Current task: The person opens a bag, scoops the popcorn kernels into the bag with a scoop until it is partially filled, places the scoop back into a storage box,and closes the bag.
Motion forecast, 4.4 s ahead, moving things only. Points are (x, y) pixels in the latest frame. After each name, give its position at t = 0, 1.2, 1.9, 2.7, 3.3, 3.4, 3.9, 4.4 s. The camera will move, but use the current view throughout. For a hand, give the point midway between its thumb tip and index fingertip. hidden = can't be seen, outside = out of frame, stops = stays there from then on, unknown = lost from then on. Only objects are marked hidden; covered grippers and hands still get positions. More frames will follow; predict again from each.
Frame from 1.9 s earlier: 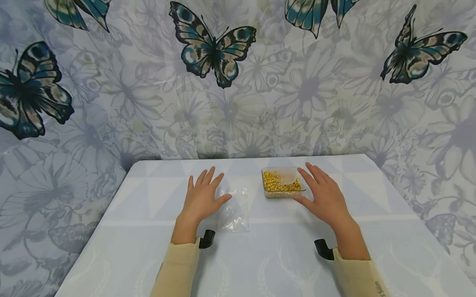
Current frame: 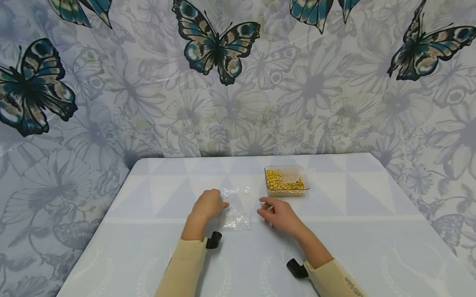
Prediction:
clear plastic zip bag: (237, 208) (244, 210) (246, 207) (250, 199) (263, 193) (265, 193) (273, 194) (276, 196)
left hand: (224, 206) (229, 203) (236, 202) (239, 188) (250, 192) (252, 193) (253, 192) (249, 175)
right hand: (258, 208) (255, 212) (254, 209) (260, 198) (274, 187) (276, 186) (285, 183) (283, 184)

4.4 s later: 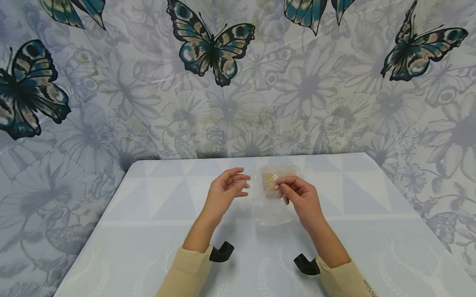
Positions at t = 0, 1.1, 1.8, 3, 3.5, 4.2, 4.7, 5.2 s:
left hand: (245, 176) (254, 188) (251, 183) (265, 195) (266, 196) (265, 197) (263, 198) (258, 198)
right hand: (279, 184) (273, 190) (274, 191) (266, 195) (265, 198) (264, 201) (268, 200) (274, 196)

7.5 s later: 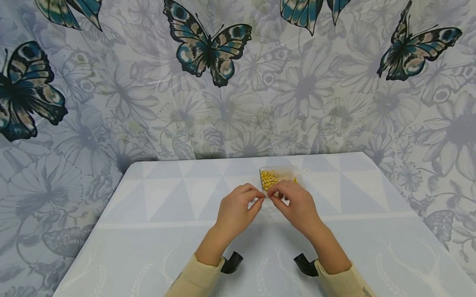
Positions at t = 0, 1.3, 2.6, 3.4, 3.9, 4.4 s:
clear plastic zip bag: (266, 200) (264, 200) (265, 199) (258, 194) (243, 189) (240, 188)
left hand: (264, 200) (259, 199) (257, 196) (254, 188) (241, 180) (237, 179)
right hand: (269, 198) (269, 199) (273, 194) (276, 189) (314, 171) (310, 181)

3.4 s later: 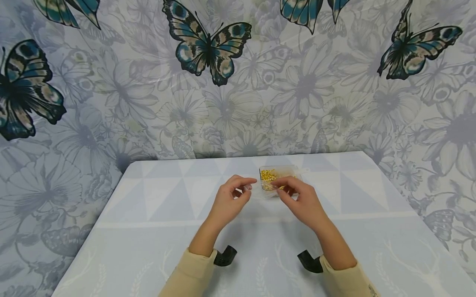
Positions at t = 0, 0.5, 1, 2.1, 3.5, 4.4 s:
clear plastic zip bag: (257, 193) (243, 188) (240, 187) (242, 188) (236, 186) (234, 185)
clear storage box of popcorn kernels: (280, 181) (280, 181) (280, 181) (279, 183) (272, 189) (266, 191)
left hand: (253, 187) (240, 180) (237, 179) (237, 179) (231, 177) (229, 176)
right hand: (276, 188) (314, 170) (310, 181) (303, 181) (295, 187) (288, 189)

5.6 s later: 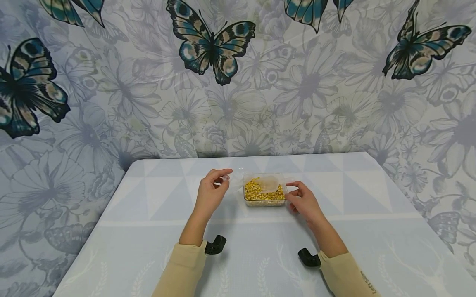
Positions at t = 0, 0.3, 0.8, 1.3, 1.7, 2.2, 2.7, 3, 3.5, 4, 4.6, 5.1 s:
right hand: (286, 190) (290, 183) (288, 182) (285, 186) (289, 185) (302, 182) (293, 187) (288, 189) (287, 188) (289, 188) (296, 183) (298, 179)

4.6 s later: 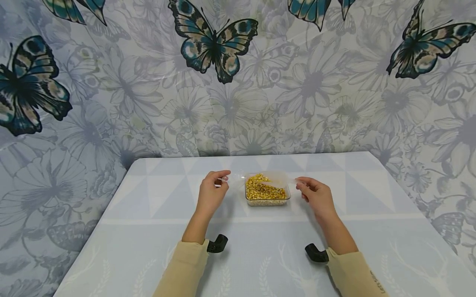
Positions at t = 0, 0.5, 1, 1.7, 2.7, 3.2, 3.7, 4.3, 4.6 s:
clear plastic zip bag: (234, 186) (237, 186) (241, 187) (245, 188) (246, 189) (245, 188) (242, 185) (236, 186) (234, 186)
translucent plastic scoop: (274, 179) (275, 175) (270, 176) (266, 179) (266, 181) (266, 181) (272, 175) (282, 181) (285, 184)
left hand: (227, 178) (229, 179) (235, 180) (240, 182) (242, 183) (241, 183) (235, 177) (230, 174) (228, 175)
right hand: (298, 182) (300, 178) (297, 178) (291, 179) (290, 178) (290, 178) (299, 174) (305, 176) (306, 178)

